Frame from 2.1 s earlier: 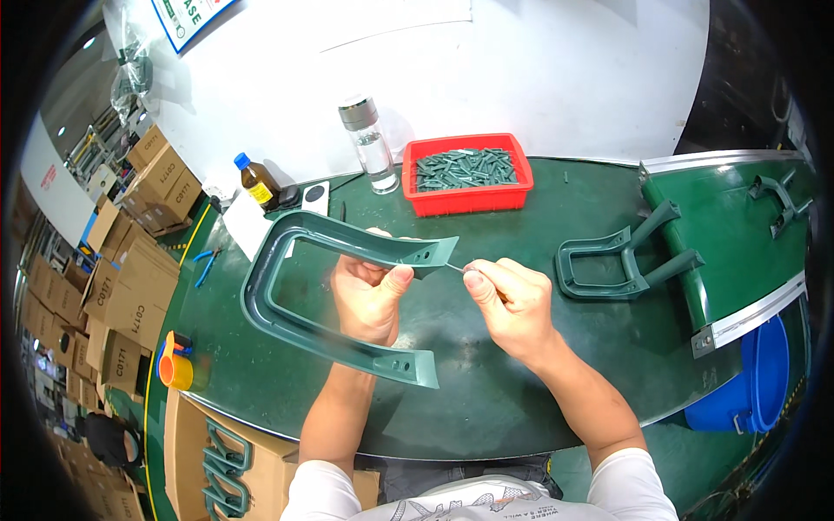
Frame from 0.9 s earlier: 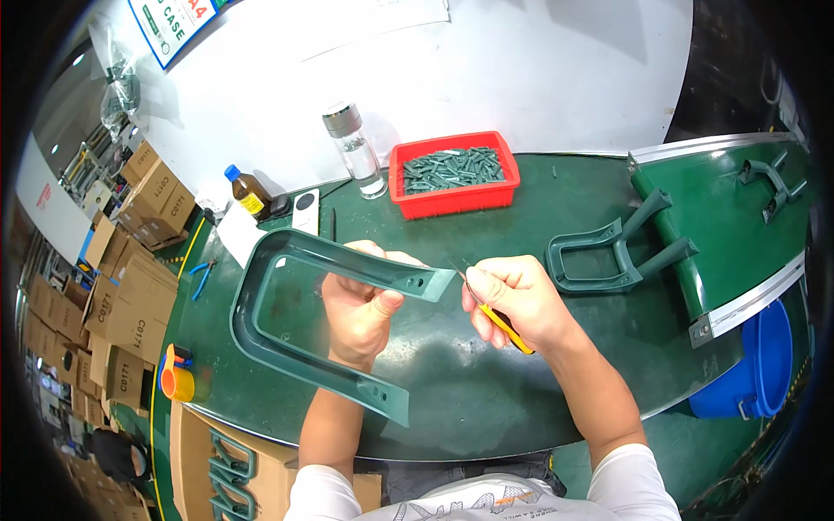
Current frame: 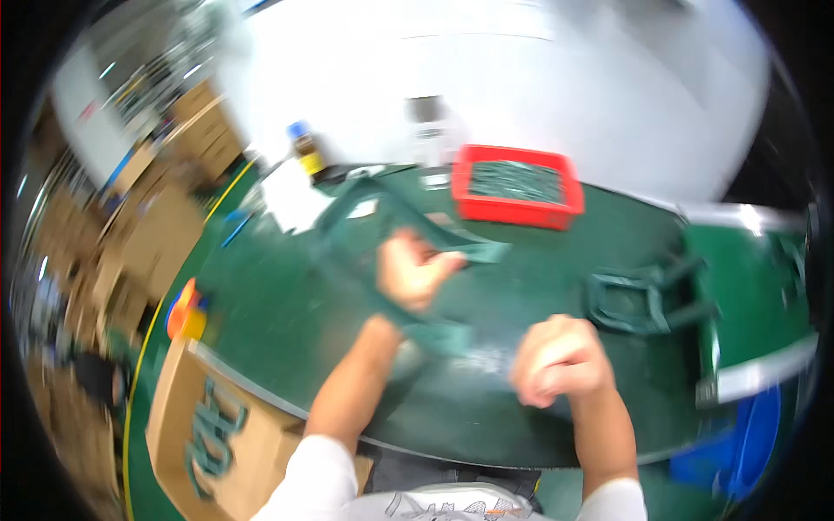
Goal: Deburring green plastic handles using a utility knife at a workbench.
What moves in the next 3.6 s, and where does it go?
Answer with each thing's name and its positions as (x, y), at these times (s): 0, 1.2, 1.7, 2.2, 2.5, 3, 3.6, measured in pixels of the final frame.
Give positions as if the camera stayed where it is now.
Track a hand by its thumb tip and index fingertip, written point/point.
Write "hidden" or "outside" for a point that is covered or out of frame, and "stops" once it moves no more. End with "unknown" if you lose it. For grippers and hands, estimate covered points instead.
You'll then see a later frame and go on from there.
green U-shaped plastic handle: (331, 234) (234, 495) (236, 496) (203, 464) hidden hidden hidden
green U-shaped plastic handle: (594, 300) (594, 300) (594, 300) (594, 300) (607, 299) (470, 376) (473, 289)
green U-shaped plastic handle: (655, 302) (655, 302) (655, 302) (655, 302) (655, 302) (655, 302) (586, 311)
yellow utility knife: hidden (565, 314) (561, 317) (518, 322) (636, 346) (623, 342) (607, 336)
left hand: (462, 255)/(445, 231) (197, 476)/(197, 467) (245, 497)/(236, 497) (201, 473)/(191, 466) (221, 376)/(219, 368) (477, 327)/(467, 312) (410, 211)/(434, 207)
right hand: (540, 385)/(534, 395) (558, 264)/(540, 276) (553, 267)/(536, 279) (504, 327)/(508, 310) (602, 317)/(617, 311) (534, 350)/(543, 331) (579, 320)/(587, 315)

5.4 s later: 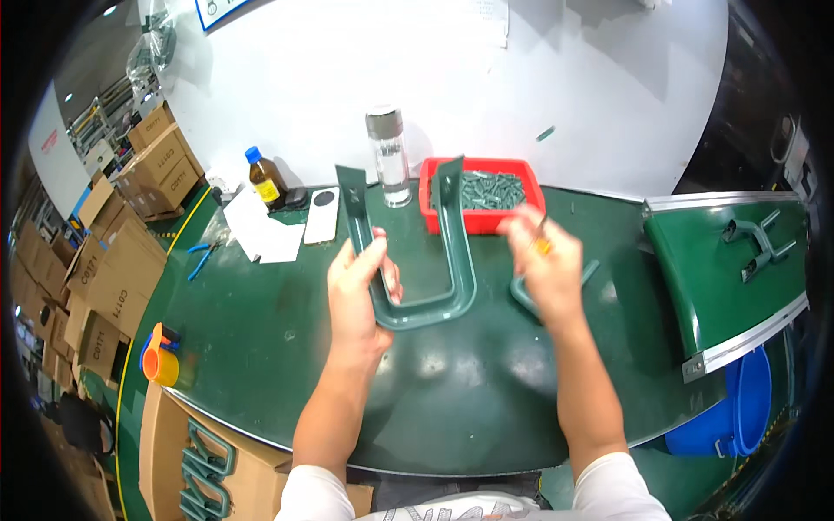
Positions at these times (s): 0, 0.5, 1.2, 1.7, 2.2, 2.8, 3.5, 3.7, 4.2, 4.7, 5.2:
green U-shaped plastic handle: (425, 313) (426, 283) (252, 202) (262, 188) (323, 182) (354, 194) (289, 209) (285, 209) (285, 210) (296, 212) (299, 210)
yellow utility knife: (542, 245) (491, 324) (630, 269) (634, 246) (494, 300) (510, 305) (499, 315) (496, 322) (495, 323) (499, 313) (512, 307)
small green plastic offcut: (545, 133) (634, 260) (625, 227) (618, 204) hidden hidden hidden hidden hidden hidden hidden
left hand: (377, 238)/(381, 234) (435, 271)/(437, 236) (402, 262)/(375, 228) (403, 274)/(385, 239) (424, 297)/(413, 261) (441, 309)/(428, 270) (430, 315)/(406, 270) (423, 315)/(403, 270) (427, 319)/(404, 269) (437, 326)/(416, 280) (441, 332)/(420, 285)
right hand: (509, 226)/(510, 214) (455, 305)/(436, 298) (629, 272)/(630, 264) (615, 206)/(619, 203) (476, 305)/(488, 279) (476, 303)/(492, 292) (482, 315)/(486, 312) (479, 324)/(482, 318) (475, 325)/(479, 321) (479, 316)/(484, 307) (506, 291)/(483, 313)

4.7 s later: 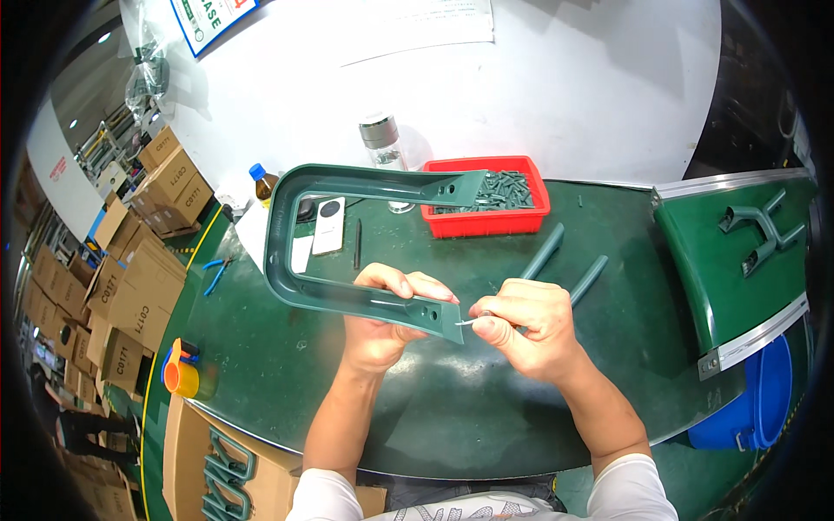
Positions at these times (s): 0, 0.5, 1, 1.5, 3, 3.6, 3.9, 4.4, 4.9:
green U-shaped plastic handle: (278, 237) (280, 236) (280, 232) (304, 224) (338, 233) (442, 353) (437, 335) (432, 323) (429, 275)
yellow utility knife: (494, 320) (506, 314) (493, 350) (555, 261) (592, 242) (534, 315) (537, 299) (514, 297) (535, 273)
left hand: (428, 337)/(407, 292) (432, 342)/(410, 297) (430, 333)/(407, 289) (440, 349)/(420, 298) (464, 376)/(448, 327) (461, 314)/(470, 283) (458, 310)/(452, 275) (456, 307)/(443, 269) (464, 335)/(444, 283)
right hand: (473, 324)/(479, 314) (498, 299)/(479, 321) (466, 350)/(488, 371) (537, 251)/(533, 247) (577, 214)/(566, 220) (500, 301)/(497, 285) (503, 277)/(490, 275) (486, 289)/(500, 284) (506, 258)/(513, 267)

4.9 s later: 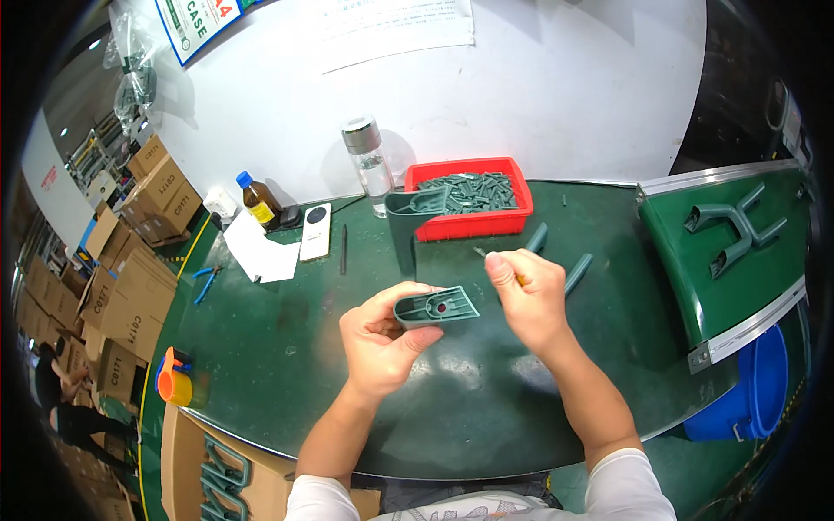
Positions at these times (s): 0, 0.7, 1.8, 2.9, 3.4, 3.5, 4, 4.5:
green U-shaped plastic handle: (409, 280) (431, 309) (275, 408) outside outside outside outside outside
green U-shaped plastic handle: (536, 241) (536, 241) (536, 241) (536, 241) (536, 241) (536, 241) (520, 306) (463, 311)
yellow utility knife: (516, 275) (516, 327) (562, 343) (515, 355) (549, 338) (559, 331) (559, 325) (487, 358)
left hand: (444, 337)/(424, 287) (363, 329)/(393, 303) (230, 391)/(243, 364) outside outside outside (255, 430)/(253, 421) (400, 309)/(430, 304)
right hand: (486, 261)/(494, 269) (514, 279)/(494, 299) (552, 265)/(531, 293) (472, 300)/(479, 320) (517, 309)/(528, 329) (532, 296)/(535, 307) (537, 324)/(544, 309) (476, 332)/(461, 333)

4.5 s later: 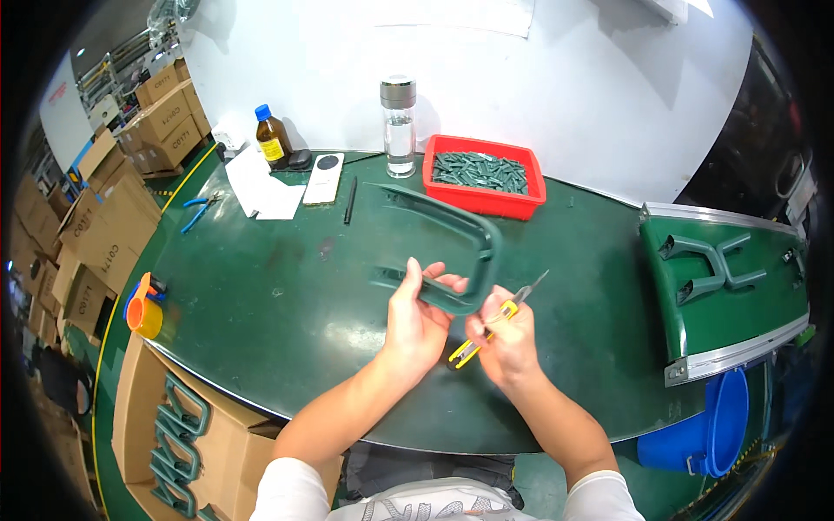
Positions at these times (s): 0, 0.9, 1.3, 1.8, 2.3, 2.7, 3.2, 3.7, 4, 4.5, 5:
green U-shaped plastic handle: (485, 267) (428, 299) (452, 299) (443, 295) (418, 293) (426, 326) (394, 325) (319, 250) (318, 238) (304, 230) (389, 411)
yellow utility knife: (494, 323) (472, 298) (489, 283) (478, 294) (430, 332) (500, 248) (454, 340) (469, 303) (469, 303) (467, 302) (486, 298)
left hand: (410, 262)/(439, 263) (375, 251)/(371, 253) (389, 259)/(374, 259) (406, 278)/(389, 272) (366, 257)/(355, 260) (382, 261)/(381, 259) (409, 296)/(410, 271) (399, 302)/(397, 275) (409, 303)/(397, 273) (406, 301)/(401, 273) (426, 306)/(443, 290)
right hand: (489, 294)/(472, 294) (434, 296)/(451, 246) (458, 268)/(468, 247) (447, 282)/(452, 295) (407, 324)/(407, 337) (467, 233)/(474, 233) (419, 319)/(409, 327) (442, 302)/(453, 294) (443, 302)/(454, 294) (442, 308)/(454, 293) (453, 295)/(453, 287)

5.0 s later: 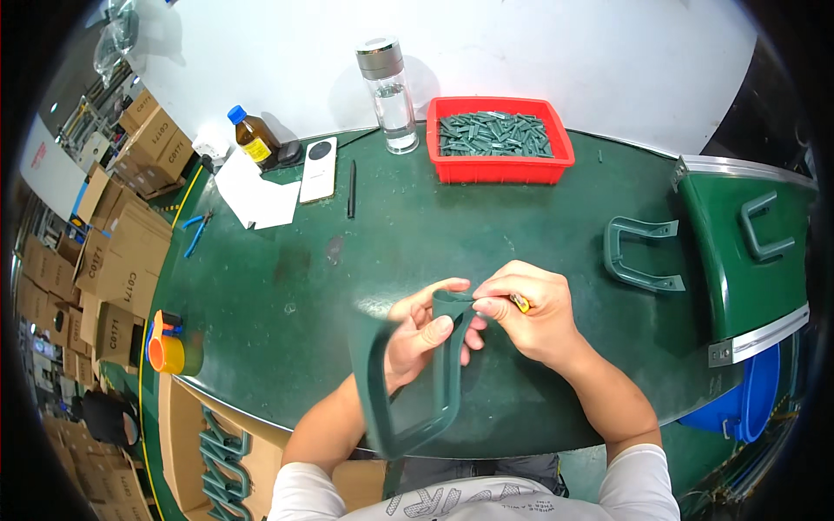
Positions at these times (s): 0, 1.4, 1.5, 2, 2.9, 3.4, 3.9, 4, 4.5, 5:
green U-shaped plastic handle: (424, 430) (458, 372) (454, 379) (399, 406) (410, 326) (422, 234) (417, 227) (415, 226) (430, 266) (434, 269)
yellow utility knife: (520, 302) (506, 284) (510, 271) (502, 345) (500, 334) (509, 317) (498, 324) (494, 323) (494, 315) (511, 340)
left hand: (450, 323)/(469, 289) (444, 338)/(443, 299) (446, 346)/(444, 304) (402, 322)/(435, 292) (379, 292)/(337, 270) (425, 281)/(465, 302) (428, 283)/(464, 295) (431, 286)/(458, 295) (439, 294)/(445, 294) (441, 302)/(448, 298)
right hand: (481, 303)/(480, 291) (489, 270)/(497, 275) (495, 259)/(501, 268) (474, 305)/(475, 345) (459, 343)/(476, 339) (472, 309)/(470, 297) (465, 319)/(467, 307) (461, 323)/(466, 304) (478, 313)/(471, 300) (478, 311)/(477, 313)

